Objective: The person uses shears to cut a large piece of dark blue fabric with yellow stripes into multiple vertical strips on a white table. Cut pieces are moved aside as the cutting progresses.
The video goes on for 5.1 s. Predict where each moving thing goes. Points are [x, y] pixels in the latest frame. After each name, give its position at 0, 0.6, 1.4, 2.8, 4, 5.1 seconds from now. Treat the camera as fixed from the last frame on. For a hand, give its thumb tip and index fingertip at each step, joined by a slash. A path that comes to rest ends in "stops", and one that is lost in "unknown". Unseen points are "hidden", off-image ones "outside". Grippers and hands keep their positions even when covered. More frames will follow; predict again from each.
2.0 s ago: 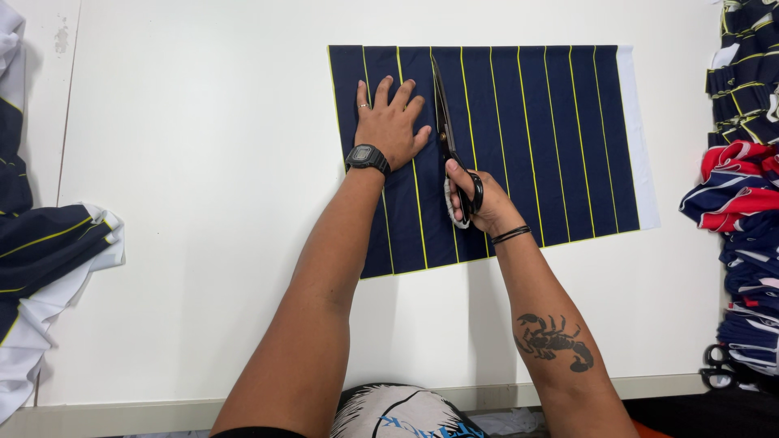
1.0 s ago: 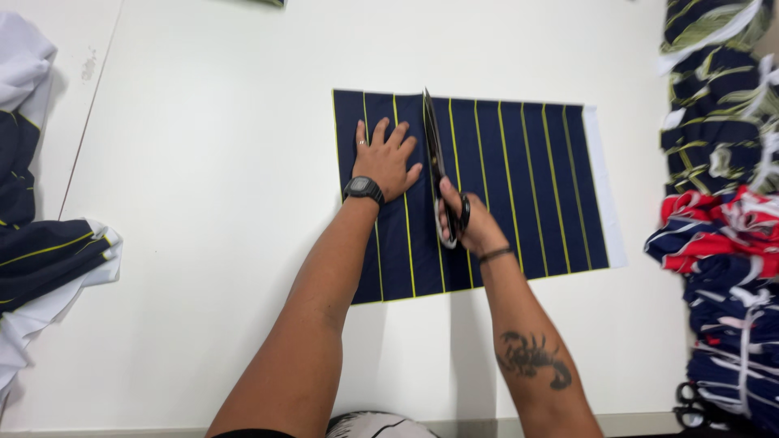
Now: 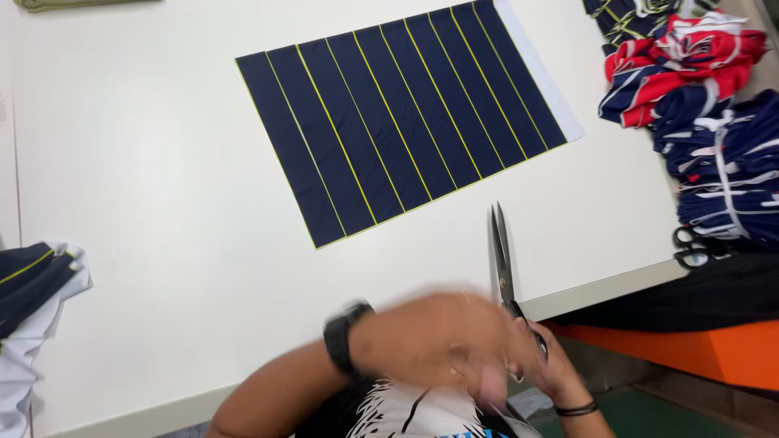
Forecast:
large black-handled shears: [508, 290] [467, 257] [462, 253] [452, 233] [444, 219] [430, 185]
navy fabric panel with yellow stripes: [407, 119] [411, 124] [415, 135] [415, 136] [412, 127] [408, 120]
left hand: [486, 386]/[507, 371] [404, 202]/[404, 192] [416, 207]/[405, 192] stops
right hand: [520, 318]/[502, 336] [484, 287]/[480, 306] [472, 280]/[474, 299] [465, 257]/[466, 278] [453, 241]/[460, 263] [443, 203]/[444, 230]

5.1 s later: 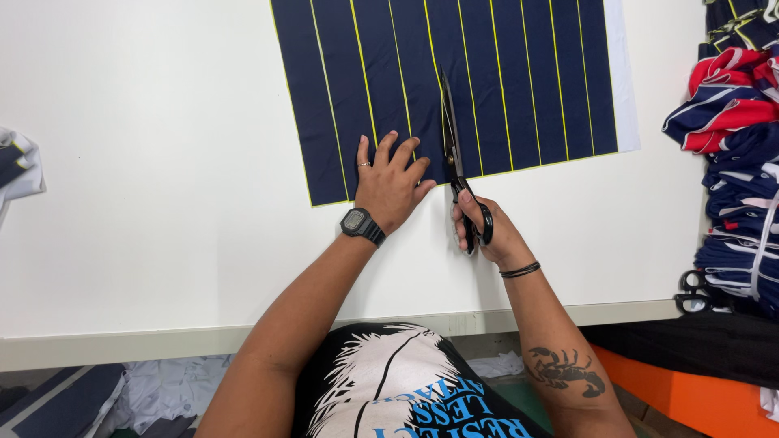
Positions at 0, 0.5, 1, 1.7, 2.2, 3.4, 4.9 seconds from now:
large black-handled shears: [455, 164] [451, 160] [453, 146] [450, 131] [447, 119] [443, 86] [437, 44]
navy fabric panel with yellow stripes: [450, 75] [452, 72] [454, 64] [452, 56] stops
left hand: [432, 185]/[425, 165] [432, 185]/[425, 162] [430, 117]/[419, 83] [429, 120]/[418, 88] [428, 119]/[416, 89] [420, 66]/[410, 35] [415, 26]/outside
right hand: [464, 190]/[455, 218] [453, 189]/[457, 216] [463, 167]/[455, 200] [459, 151]/[454, 185] [448, 140]/[453, 172] [448, 102]/[446, 140] [439, 63]/[441, 102]

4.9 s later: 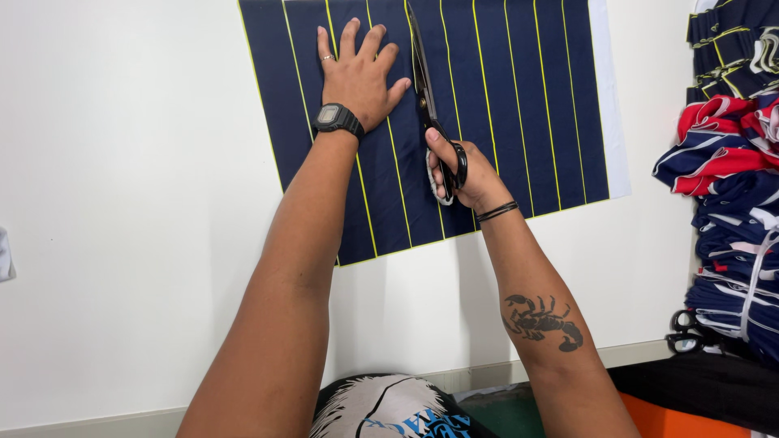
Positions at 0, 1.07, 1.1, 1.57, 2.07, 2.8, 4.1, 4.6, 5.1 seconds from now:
large black-handled shears: [427, 109] [455, 136] [464, 162] [515, 328] [491, 292] [490, 290] [489, 273] [486, 270] [485, 252]
navy fabric panel with yellow stripes: [441, 109] [442, 114] [440, 116] [445, 138] [446, 146] [443, 152] [445, 149] [444, 153] [444, 146]
left hand: [404, 83]/[391, 47] [406, 80]/[392, 42] [407, 79]/[393, 41] [455, 219]/[451, 209] [452, 230]/[449, 223] stops
right hand: [430, 129]/[433, 164] [468, 188]/[454, 206] [478, 216]/[462, 227] [527, 369]/[507, 377] [503, 328]/[491, 342] [506, 326]/[492, 338] [500, 304]/[490, 322] [489, 304]/[489, 322] [497, 284]/[487, 304]

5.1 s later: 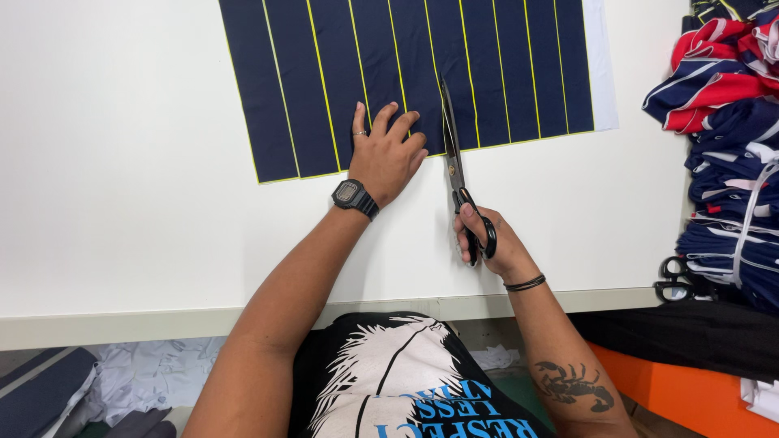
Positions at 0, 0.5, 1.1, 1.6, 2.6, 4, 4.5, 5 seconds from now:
large black-handled shears: [455, 173] [454, 165] [451, 151] [450, 132] [449, 117] [441, 84] [442, 97] [450, 92]
navy fabric panel with yellow stripes: [411, 54] [410, 52] [410, 49] [408, 46] [409, 27] [410, 28] [433, 39] [420, 35]
left hand: [423, 154]/[419, 145] [423, 152]/[419, 144] [423, 153]/[419, 142] [423, 153]/[419, 145] [419, 81]/[411, 52] [419, 83]/[409, 60] [416, 29]/[402, 6] [418, 41]/[408, 8]
right hand: [465, 204]/[458, 230] [465, 192]/[457, 220] [459, 178]/[455, 207] [462, 158]/[454, 189] [460, 138]/[450, 174] [447, 105]/[449, 141] [459, 116]/[452, 144] [463, 107]/[459, 143]

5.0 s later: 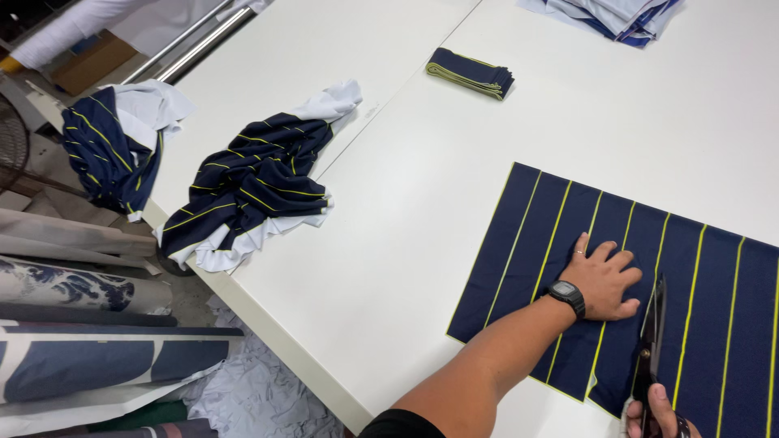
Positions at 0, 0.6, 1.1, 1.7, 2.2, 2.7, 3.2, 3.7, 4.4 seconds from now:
large black-handled shears: [648, 359] [646, 355] [653, 334] [656, 326] [658, 313] [663, 300] [666, 297] [664, 297] [666, 276]
left hand: [635, 308]/[636, 280] [632, 303]/[633, 275] [631, 304]/[632, 275] [631, 303]/[633, 273] [630, 303]/[632, 273] [631, 304]/[631, 274] [631, 304]/[631, 273] [633, 304]/[632, 274] [642, 253]/[645, 230]
right hand: [658, 381]/[637, 412] [654, 384]/[626, 413] [658, 355]/[631, 385] [661, 346]/[639, 381] [662, 331]/[643, 365] [670, 316]/[647, 351] [678, 314]/[650, 346] [660, 309]/[650, 342] [676, 290]/[650, 324]

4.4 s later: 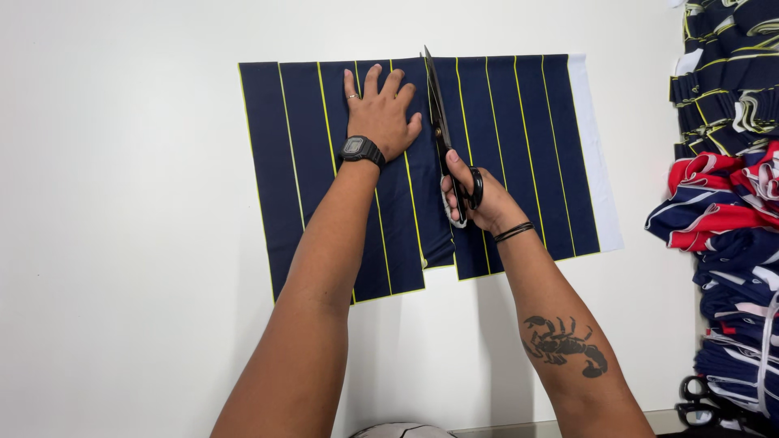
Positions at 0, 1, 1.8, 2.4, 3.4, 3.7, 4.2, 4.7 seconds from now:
large black-handled shears: [441, 136] [566, 344] [525, 381] [505, 343] [502, 338] [502, 329] [499, 317] [499, 303]
navy fabric panel with yellow stripes: [424, 167] [444, 184] [456, 194] [432, 200] [429, 201] stops
left hand: [416, 116]/[410, 88] [443, 298]/[447, 268] [461, 312]/[457, 277] [464, 309]/[464, 276] stops
right hand: [452, 148]/[447, 188] [540, 382]/[537, 388] [534, 425]/[521, 436] [515, 390]/[506, 398] [506, 379]/[509, 399] [513, 371]/[504, 387] [508, 356]/[501, 374] [510, 340]/[500, 359]

